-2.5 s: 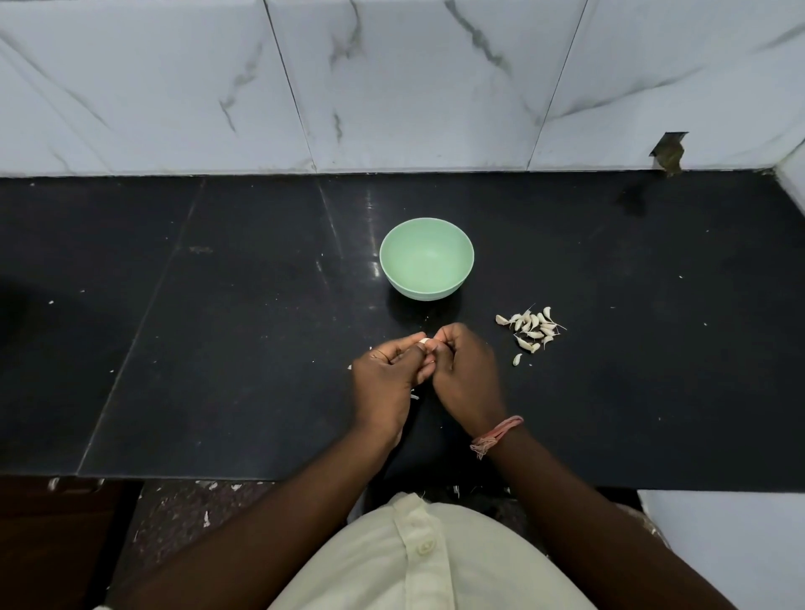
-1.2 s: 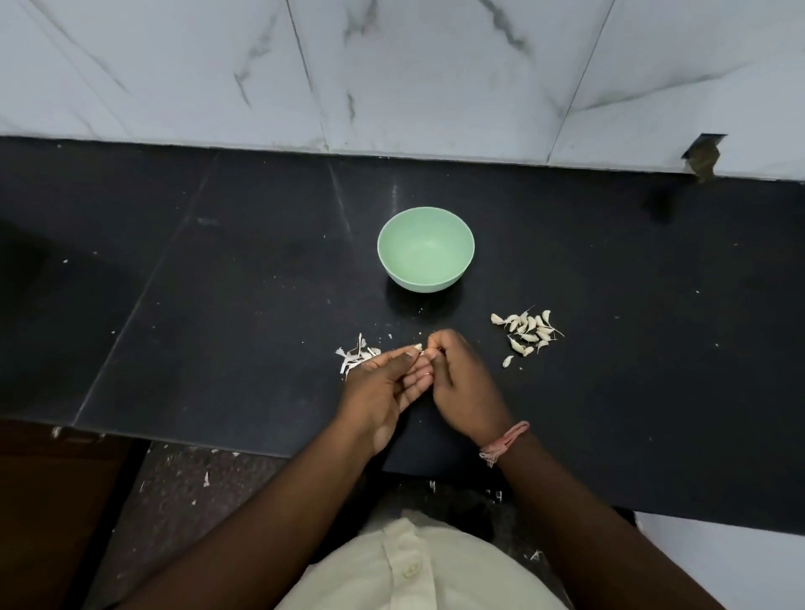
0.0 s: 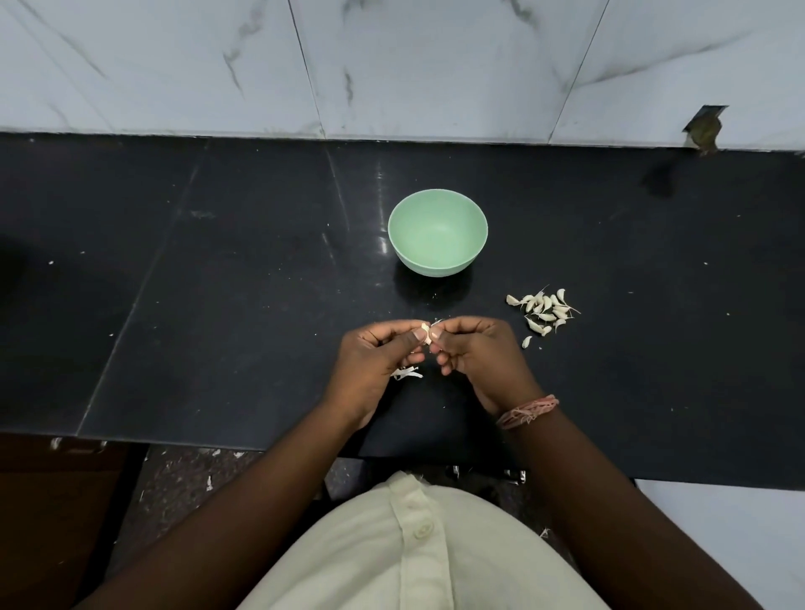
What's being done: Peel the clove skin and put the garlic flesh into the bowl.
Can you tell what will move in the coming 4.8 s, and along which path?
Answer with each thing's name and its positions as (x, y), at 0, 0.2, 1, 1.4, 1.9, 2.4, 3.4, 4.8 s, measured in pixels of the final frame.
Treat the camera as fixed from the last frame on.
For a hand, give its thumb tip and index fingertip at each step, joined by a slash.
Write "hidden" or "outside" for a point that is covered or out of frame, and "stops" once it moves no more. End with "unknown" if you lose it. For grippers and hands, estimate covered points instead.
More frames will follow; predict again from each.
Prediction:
small garlic clove: (426, 332) (423, 331) (421, 325) (425, 323) (418, 324) (408, 320) stops
left hand: (419, 335)/(426, 327) (416, 333)/(424, 325) (419, 331)/(424, 318) (420, 329)/(425, 316) (418, 332)/(413, 324) (409, 327)/(412, 315) (410, 335)/(416, 318) (404, 330)/(408, 319)
right hand: (434, 336)/(428, 338) (431, 332)/(424, 338) (432, 330)/(432, 335) (437, 332)/(436, 334) (435, 334)/(431, 332) (434, 325)/(434, 324) (422, 323)/(418, 336) (418, 329)/(418, 332)

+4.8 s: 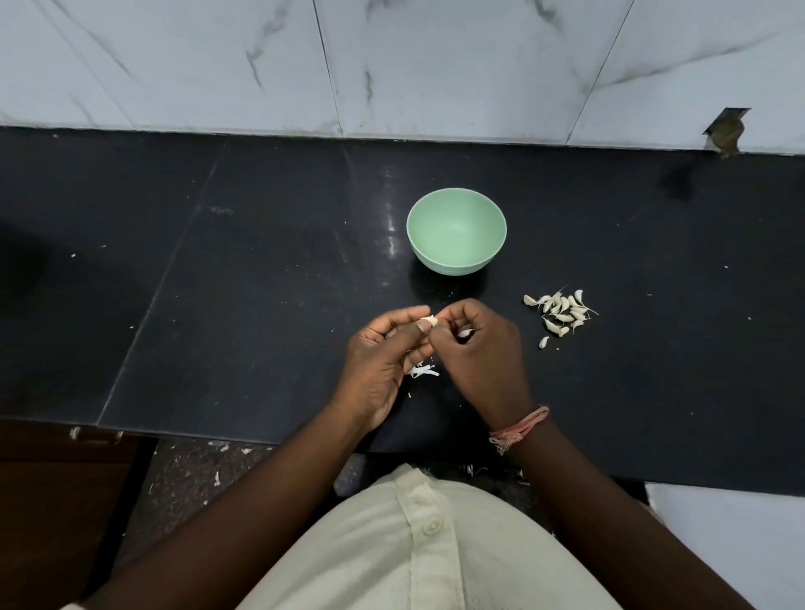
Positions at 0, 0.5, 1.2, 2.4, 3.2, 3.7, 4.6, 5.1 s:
right hand: (438, 326)/(439, 329) (437, 322)/(445, 338) (445, 329)/(435, 326) (460, 308)/(453, 310) (434, 332)/(428, 330) (428, 322)/(428, 327) (435, 326)/(435, 331) (448, 313)/(440, 323)

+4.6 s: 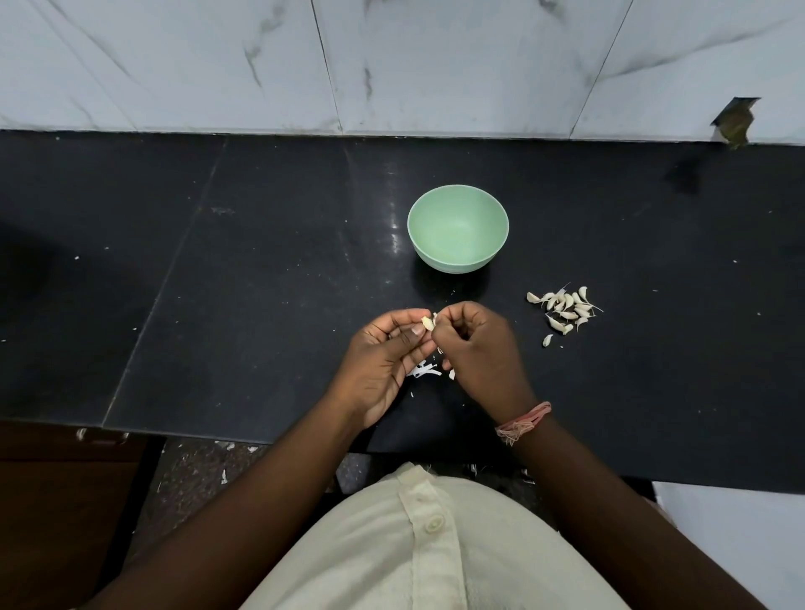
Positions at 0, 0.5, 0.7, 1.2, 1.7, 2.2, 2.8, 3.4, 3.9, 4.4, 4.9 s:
small garlic clove: (428, 323) (420, 314) (414, 316) (416, 322) (416, 321) (417, 322) (411, 315) (417, 318) stops
left hand: (422, 330)/(428, 317) (417, 323)/(421, 313) (414, 324)/(414, 316) (418, 332)/(416, 324) (417, 333)/(416, 324) (416, 329)/(420, 322) (408, 318)/(414, 307) (411, 325)/(415, 313) (414, 322)/(416, 309) stops
right hand: (437, 326)/(437, 331) (450, 313)/(441, 323) (436, 313)/(443, 331) (424, 326)/(424, 332) (424, 328)/(424, 340) (424, 329)/(423, 333) (436, 312)/(442, 327) (428, 325)/(428, 329) (428, 324)/(427, 331) (431, 332)/(428, 340) (433, 327)/(429, 334)

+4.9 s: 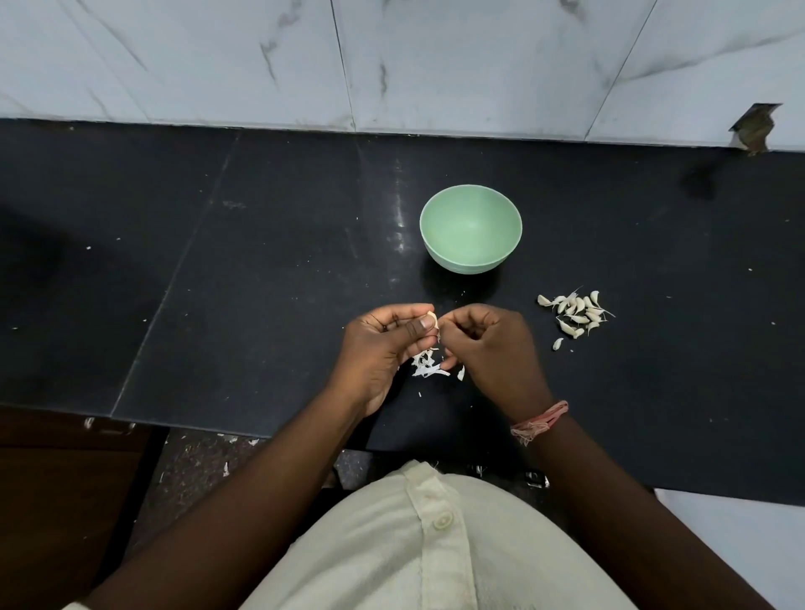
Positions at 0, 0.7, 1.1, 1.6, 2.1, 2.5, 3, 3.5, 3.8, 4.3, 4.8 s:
right hand: (445, 327)/(440, 334) (445, 327)/(442, 339) (448, 329)/(441, 336) (443, 326)/(446, 336) (450, 316)/(447, 321) (452, 310)/(453, 318) (441, 321)/(436, 319) (439, 326)/(440, 332) (441, 330)/(440, 338) (440, 331)/(443, 338) (448, 323)/(440, 323)

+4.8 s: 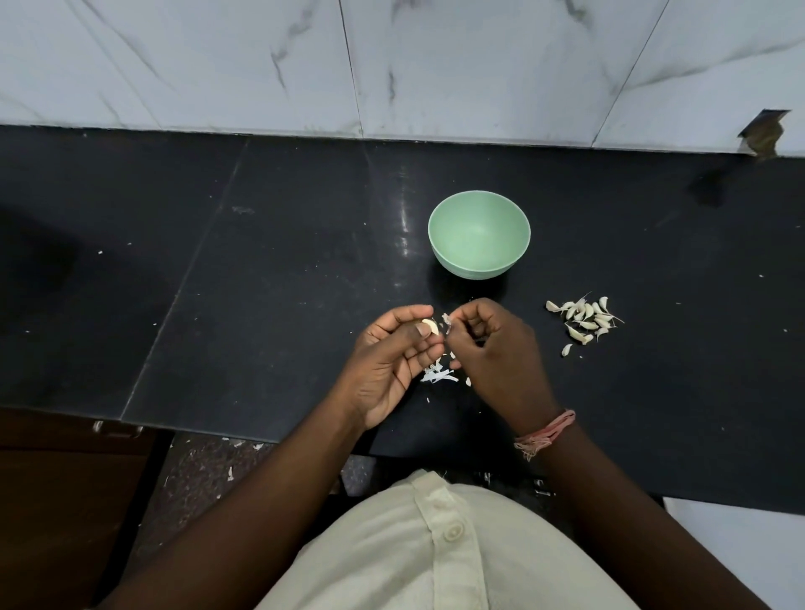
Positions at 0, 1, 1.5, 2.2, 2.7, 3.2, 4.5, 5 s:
small garlic clove: (431, 326) (431, 328) (429, 329) (446, 324) (441, 319) (447, 317) (495, 260) (465, 266)
left hand: (428, 329)/(433, 310) (425, 329)/(430, 314) (421, 328)/(426, 316) (439, 326)/(444, 323) (427, 319)/(443, 323) (441, 322)/(448, 311) (464, 267)/(472, 269) (438, 290)/(439, 278)
right hand: (457, 329)/(449, 328) (460, 335)/(455, 327) (445, 337)/(443, 321) (448, 332)/(445, 322) (448, 326)/(448, 319) (462, 320)/(454, 327) (509, 263)/(514, 235) (513, 257)/(499, 238)

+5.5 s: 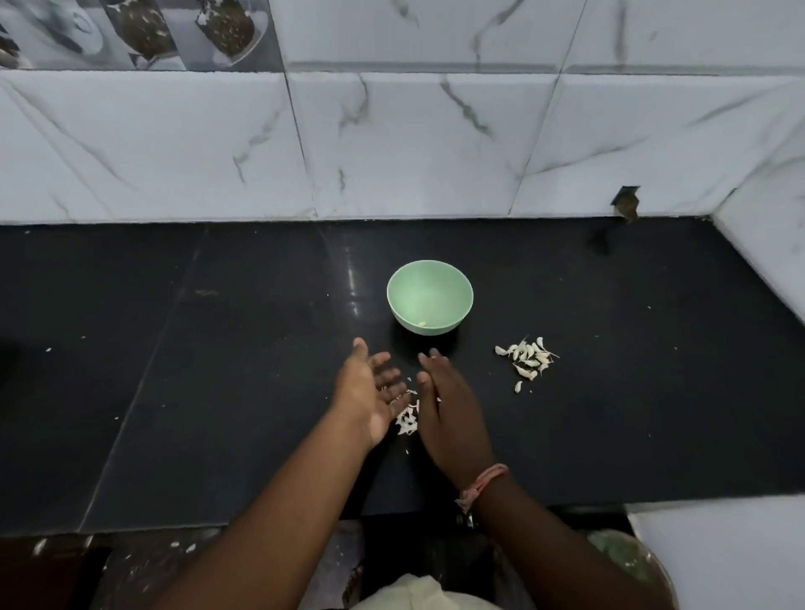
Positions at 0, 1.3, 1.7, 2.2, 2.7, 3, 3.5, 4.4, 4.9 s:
small garlic clove: hidden (470, 363) (442, 370) (438, 379) (437, 378) (437, 372) (441, 376) (435, 365) (429, 372)
left hand: (362, 338)/(399, 355) (462, 365)/(473, 355) (444, 379)/(443, 367) (442, 386)/(435, 371) (439, 384)/(434, 373) (440, 380)/(436, 370) (438, 384)/(438, 374) (438, 372)/(435, 361) (425, 377)/(429, 370)
right hand: (425, 378)/(420, 360) (480, 361)/(468, 358) (455, 370)/(449, 371) (443, 380)/(442, 378) (445, 379)/(442, 378) (445, 376)/(442, 375) (450, 381)/(453, 394) (444, 364)/(439, 366) (433, 374)/(428, 377)

